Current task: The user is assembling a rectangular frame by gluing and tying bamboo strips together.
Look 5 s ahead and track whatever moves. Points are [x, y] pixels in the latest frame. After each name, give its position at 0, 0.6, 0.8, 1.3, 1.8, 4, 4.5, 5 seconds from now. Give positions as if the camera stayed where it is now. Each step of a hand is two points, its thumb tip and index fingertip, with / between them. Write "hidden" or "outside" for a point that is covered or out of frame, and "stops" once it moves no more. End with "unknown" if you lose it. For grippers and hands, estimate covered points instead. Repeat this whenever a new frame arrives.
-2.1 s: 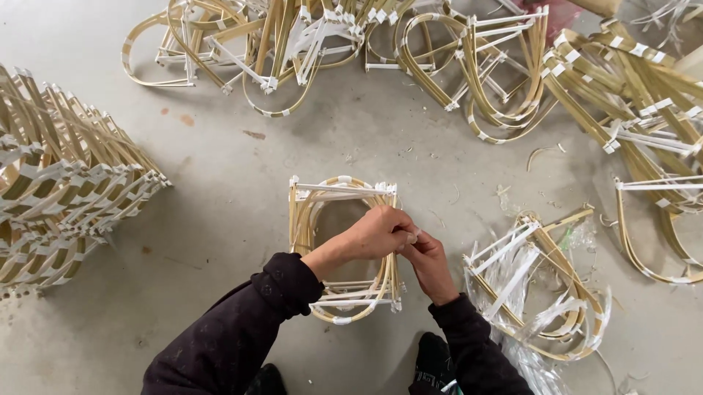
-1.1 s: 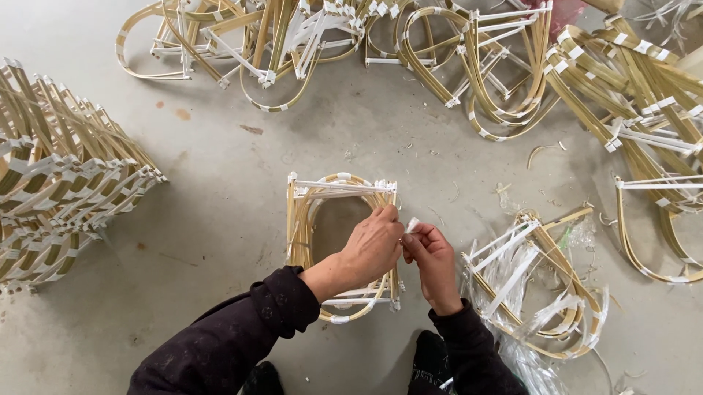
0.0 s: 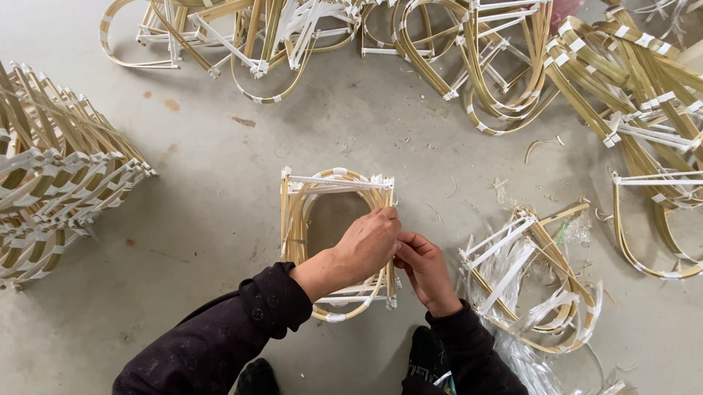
tied bundle of bamboo frames: [337, 242] [335, 242] [336, 242] [335, 244] [340, 242] hidden outside hidden
left hand: [393, 243]/[390, 243] [389, 243]/[389, 239] [393, 243]/[390, 239] [385, 250]/[381, 246] [305, 242]/[300, 216] unknown
right hand: [398, 243]/[392, 237] [403, 238]/[392, 241] [403, 239]/[390, 240] [399, 233]/[401, 231] [391, 221]/[392, 197] unknown

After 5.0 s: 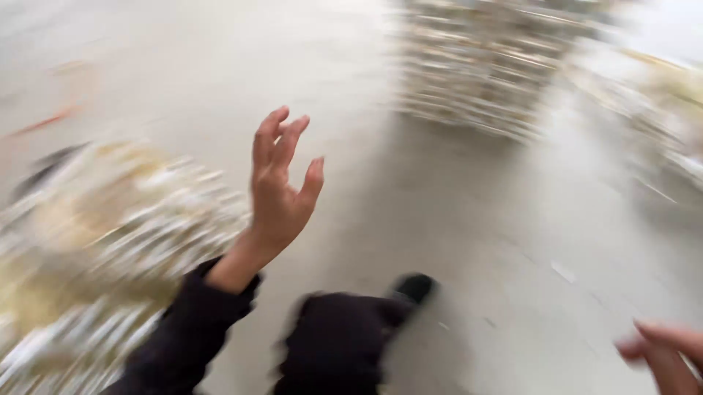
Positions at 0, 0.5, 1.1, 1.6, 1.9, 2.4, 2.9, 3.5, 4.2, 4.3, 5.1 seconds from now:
white plastic tying strip: hidden hidden hidden outside outside [680, 384] [643, 379] [651, 354] stops
U-shaped bamboo frame with white crossbar: hidden hidden hidden hidden outside outside outside [575, 350] [560, 348] [565, 353] [590, 344]
left hand: [314, 160]/[300, 119] [507, 360]/[542, 355] [518, 362]/[531, 355] outside [659, 373]/[652, 390] [572, 323]/[561, 325] [542, 314]/[541, 323] [543, 303]/[549, 291] [527, 314]/[539, 296] [534, 318]/[546, 300] [589, 335]/[610, 311]
right hand: [674, 344]/[670, 334] outside outside outside outside outside outside outside outside outside outside

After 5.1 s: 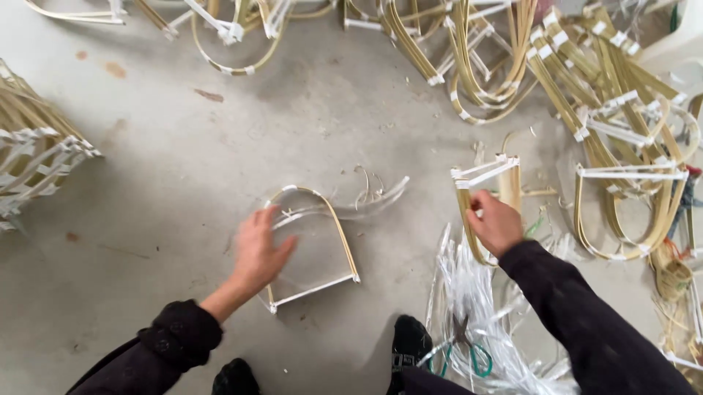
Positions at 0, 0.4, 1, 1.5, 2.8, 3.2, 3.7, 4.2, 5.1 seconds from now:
double bamboo arch with white crossbars: [489, 208] [385, 171] [338, 198] [47, 234] hidden hidden hidden hidden hidden
double bamboo arch with white crossbars: [491, 213] [406, 179] [388, 217] [378, 169] [312, 239] [312, 239] hidden hidden hidden
bunch of bamboo arch frames: hidden hidden hidden hidden hidden hidden outside [349, 40] [372, 88]
left hand: [293, 239]/[276, 205] [385, 200]/[392, 183] [322, 263]/[333, 237] [59, 269]/[85, 259] [287, 277]/[279, 239] [211, 144]/[164, 112] [244, 56]/[207, 25] [272, 70]/[266, 57] [306, 99]/[301, 90]
right hand: [469, 212]/[475, 207] [412, 260]/[407, 241] [381, 282]/[365, 278] [433, 178]/[435, 158] [353, 191]/[355, 168] [312, 20]/[335, 1] outside [431, 90]/[446, 66] [394, 94]/[408, 110]

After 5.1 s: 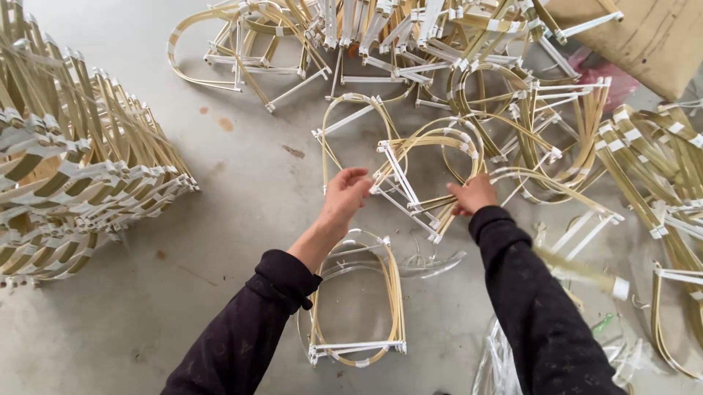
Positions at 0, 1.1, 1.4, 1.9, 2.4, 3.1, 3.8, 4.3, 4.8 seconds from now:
U-shaped bamboo frame with white crossbar: [357, 296] [357, 296] [357, 296] [357, 296] [357, 296] [357, 296] [357, 296] [345, 292] [343, 301]
bunch of bamboo arch frames: [428, 176] [262, 181] [184, 229] [175, 239] [245, 251] [287, 228] [370, 302] [346, 288] hidden
double bamboo arch with white crossbars: [434, 181] [436, 183] [342, 284] [334, 284] [339, 288] hidden hidden hidden hidden
left hand: [371, 182]/[367, 172] [220, 190]/[229, 174] [125, 234]/[140, 215] [146, 247]/[153, 227] [195, 276]/[209, 271] [245, 318]/[252, 300] [308, 299]/[329, 299] [320, 312]/[300, 273] [318, 322]/[293, 285]
right hand: [448, 184]/[460, 199] [480, 231]/[484, 227] [399, 303]/[382, 291] [381, 290]/[372, 286] [371, 295]/[368, 268] [402, 279]/[402, 262] [418, 286]/[410, 273] [373, 279]/[380, 264] [375, 297]/[390, 266]

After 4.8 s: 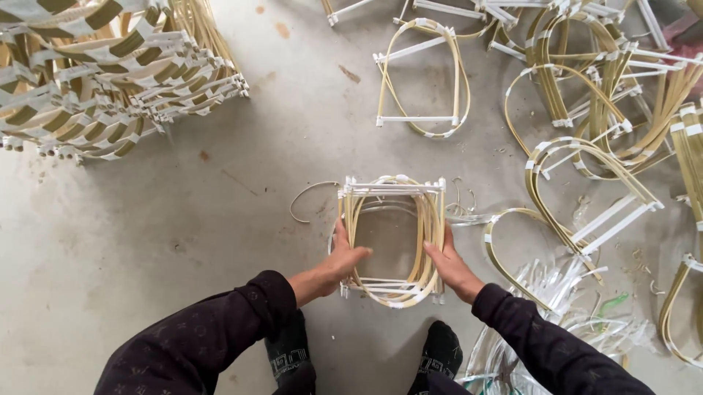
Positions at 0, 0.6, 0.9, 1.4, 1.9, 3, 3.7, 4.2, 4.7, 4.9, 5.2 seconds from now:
thin bamboo arch frame: [418, 72] [418, 72] [418, 72] [423, 96] [394, 233] hidden hidden hidden hidden hidden hidden
thin bamboo arch frame: [425, 87] [425, 87] [425, 87] [425, 87] [425, 87] [471, 234] [402, 244] hidden hidden hidden hidden
nested bamboo arches with white crossbars: [590, 194] [590, 194] [590, 194] [590, 194] [590, 194] [590, 194] [592, 195] [617, 140] [561, 202] stops
double bamboo arch with white-wrapped ends: hidden hidden hidden hidden hidden hidden hidden hidden [408, 232] [409, 233] [494, 250]
left hand: [367, 253]/[343, 213] [369, 233]/[340, 210] [346, 212]/[321, 200] [340, 210]/[329, 194] [352, 231]/[349, 205] [381, 234]/[389, 212] [353, 229]/[348, 197] [366, 209]/[360, 183] [367, 216]/[357, 189] [369, 217]/[362, 193] [409, 253]/[433, 234]
right hand: [427, 242]/[445, 215] [427, 241]/[424, 230] [443, 145]/[447, 118] [449, 152]/[451, 146] [456, 164]/[447, 147] [547, 266]/[535, 223] [535, 212]/[545, 205] outside [503, 199]/[496, 190] [465, 193]/[451, 198] [512, 213]/[514, 191]

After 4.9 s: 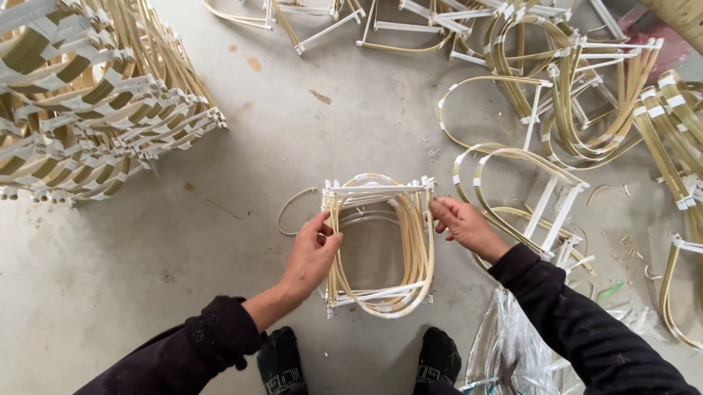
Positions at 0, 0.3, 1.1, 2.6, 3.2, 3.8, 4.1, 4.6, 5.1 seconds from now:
double bamboo arch with white-wrapped ends: [380, 248] [456, 258] [388, 375] [337, 394] [244, 382] [250, 381] [244, 390] [262, 388] [250, 387]
left hand: [340, 237]/[333, 214] [362, 268]/[385, 247] [389, 299]/[417, 285] [365, 297]/[372, 291] [344, 286]/[374, 228] [374, 335]/[417, 276] [370, 335]/[414, 275] [374, 324]/[410, 281] [366, 322]/[406, 276]
right hand: [434, 204]/[424, 210] [472, 220]/[474, 198] [472, 266]/[443, 261] [416, 287]/[388, 288] [411, 275]/[405, 256] [409, 306]/[418, 294] [399, 319]/[420, 313] [405, 314]/[409, 302] [397, 318]/[401, 302]

